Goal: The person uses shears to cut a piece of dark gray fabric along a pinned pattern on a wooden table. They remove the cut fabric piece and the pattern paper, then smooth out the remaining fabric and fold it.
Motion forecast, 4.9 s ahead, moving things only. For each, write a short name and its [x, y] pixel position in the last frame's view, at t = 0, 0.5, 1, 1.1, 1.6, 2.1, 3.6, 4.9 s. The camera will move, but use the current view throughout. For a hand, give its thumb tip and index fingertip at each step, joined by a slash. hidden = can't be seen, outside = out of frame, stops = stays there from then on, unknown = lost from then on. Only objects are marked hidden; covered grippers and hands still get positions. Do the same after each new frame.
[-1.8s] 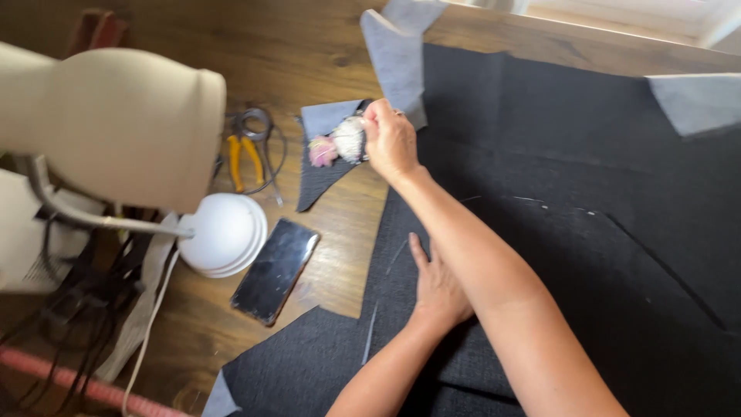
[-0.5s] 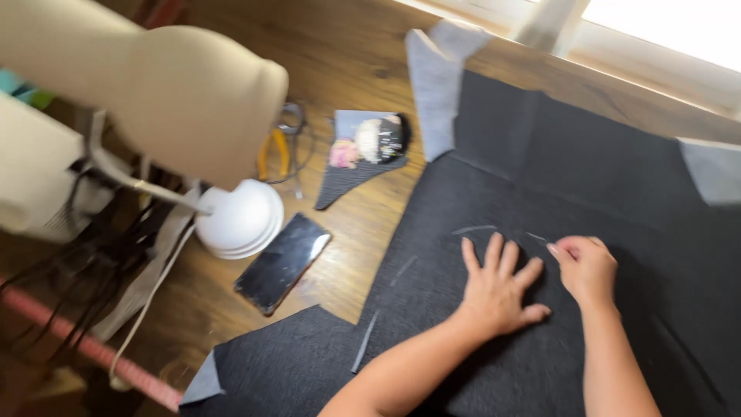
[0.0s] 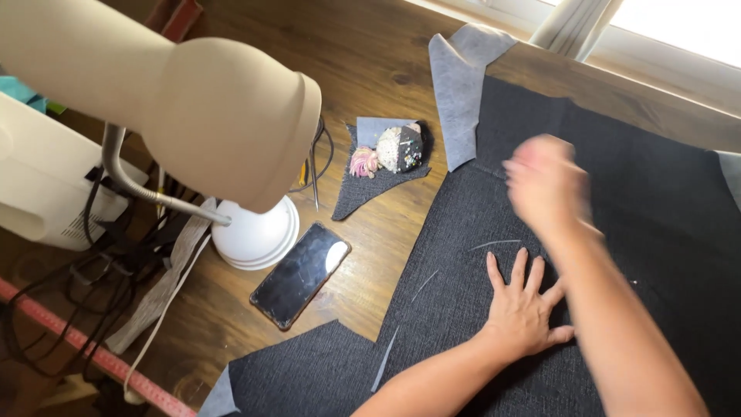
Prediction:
crocheted pincushion with pink tassel: [391, 151] [391, 151] [391, 151] [391, 151] [397, 154] [626, 195] [634, 223] [634, 223]
sewing pin: hidden hidden [641, 281] [641, 281] [641, 281] hidden [732, 261] hidden
left hand: [576, 334]/[563, 281] [577, 321]/[566, 268] [587, 339]/[576, 283] [584, 338]/[575, 284] [581, 340]/[569, 286] [590, 342]/[581, 287] unknown
right hand: [514, 166]/[521, 161] [404, 131]/[402, 125] [388, 138]/[387, 135] [386, 140]/[386, 138] [394, 168]/[405, 129] [599, 206]/[646, 175] [739, 258]/[740, 268] outside

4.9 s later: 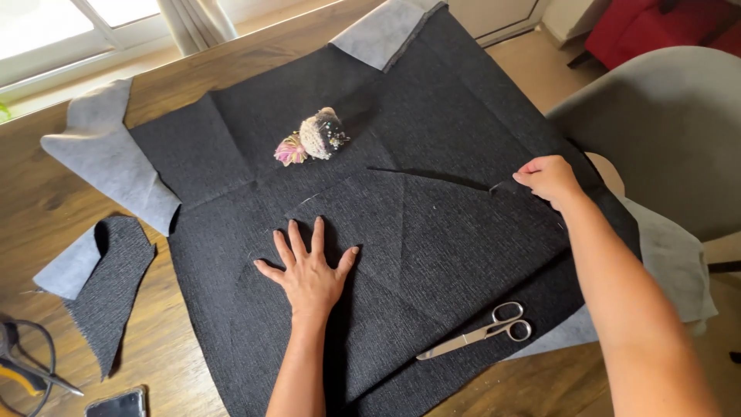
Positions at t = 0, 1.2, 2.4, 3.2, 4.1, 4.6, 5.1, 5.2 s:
sewing pin: [559, 226] [559, 226] [566, 234] hidden [365, 165] hidden hidden hidden
right hand: [516, 178]/[520, 173] [313, 133]/[318, 128] [565, 234]/[572, 235] [561, 227]/[570, 234] [393, 145]/[402, 150] [308, 120]/[316, 119] [319, 125]/[321, 121] [312, 128]/[314, 121]

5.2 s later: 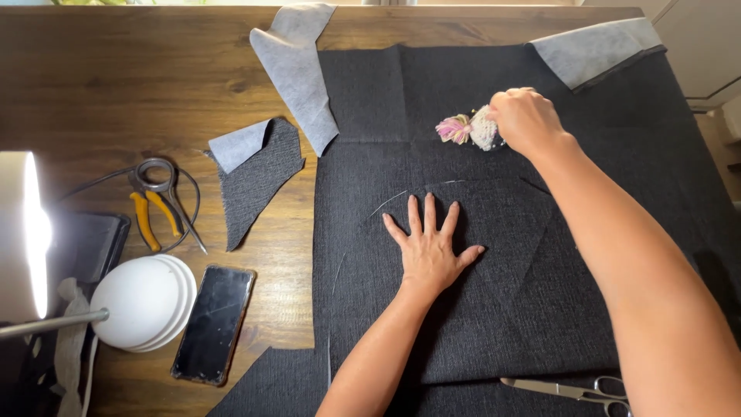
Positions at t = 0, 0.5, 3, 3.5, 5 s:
dark gray curved pattern piece: [498, 290] [498, 290] [509, 307] [500, 326] [580, 335]
left hand: [482, 248]/[455, 205] [461, 315]/[450, 262] [314, 239]/[297, 227] [344, 364]/[337, 373] [646, 303]/[636, 285]
right hand: [492, 117]/[496, 111] [572, 314]/[600, 273] [725, 203]/[725, 205] [669, 257]/[685, 253] [578, 266]/[598, 249]

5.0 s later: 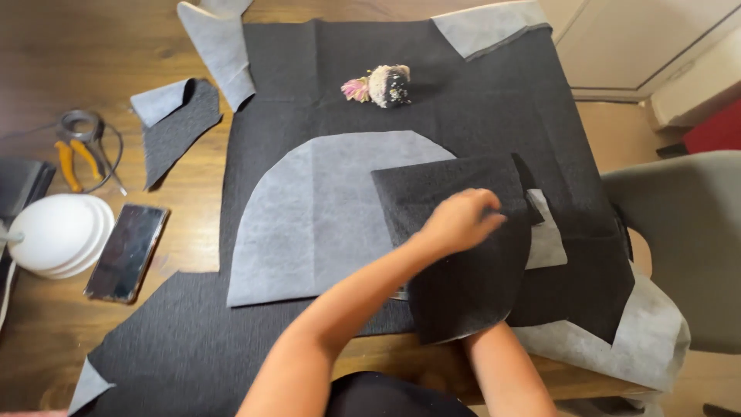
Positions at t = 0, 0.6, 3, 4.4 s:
dark gray curved pattern piece: [457, 255] [462, 249] [126, 40] [126, 40]
light gray curved cut fabric piece: [330, 214] [330, 214] [330, 214] [378, 229]
silver metal shears: [399, 294] [399, 294] [432, 301] [554, 223]
left hand: [501, 218]/[496, 207] [410, 182]/[399, 173] [245, 212]/[225, 180] [274, 281]/[238, 281]
right hand: [455, 196]/[479, 185] [529, 254]/[524, 259] [469, 283]/[479, 282] [542, 243]/[573, 246]

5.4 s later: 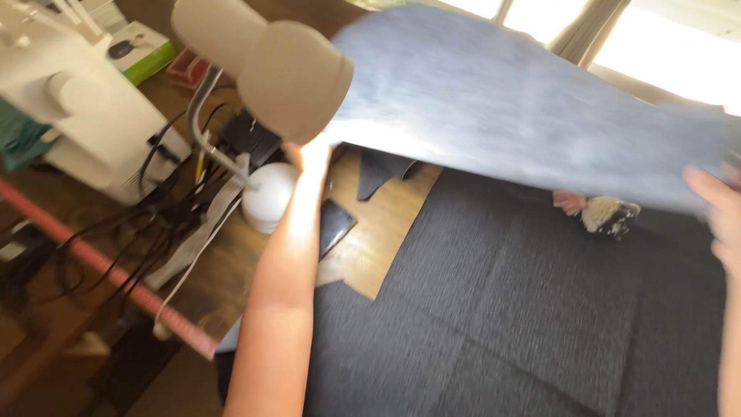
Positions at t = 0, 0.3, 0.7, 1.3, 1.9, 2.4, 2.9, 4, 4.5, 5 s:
crocheted pincushion with pink tassel: [602, 214] [602, 214] [603, 217] [633, 178] [621, 297] stops
light gray curved cut fabric piece: [498, 110] [427, 116] [378, 137] stops
large dark gray fabric sheet with light backing: [533, 295] [533, 295] [533, 295] [533, 295] [533, 295] [575, 358] [588, 369] [542, 366] [597, 396] [577, 358]
silver metal shears: [626, 188] [592, 119] [652, 197] [689, 158] outside outside outside hidden hidden outside
left hand: [306, 134]/[297, 124] [275, 139]/[259, 131] [399, 304]/[400, 257] outside/[374, 406] outside/[371, 397] outside/[354, 390] outside outside [350, 374]/[323, 366] [449, 205]/[449, 205]

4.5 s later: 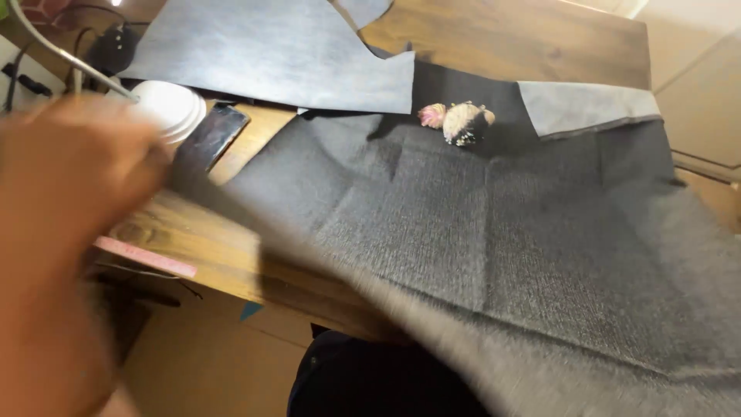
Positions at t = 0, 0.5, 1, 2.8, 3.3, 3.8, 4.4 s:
large dark gray fabric sheet with light backing: [486, 232] [467, 207] [454, 198] [500, 218] [474, 220] [468, 219] [477, 223]
silver metal shears: hidden [696, 142] [674, 160] [478, 310] [478, 310] [478, 310] hidden
left hand: [155, 153]/[141, 160] [310, 78]/[313, 80] [443, 265]/[457, 221] [427, 273]/[456, 229] [434, 265]/[449, 219] [449, 262]/[454, 219] [456, 261]/[459, 216]

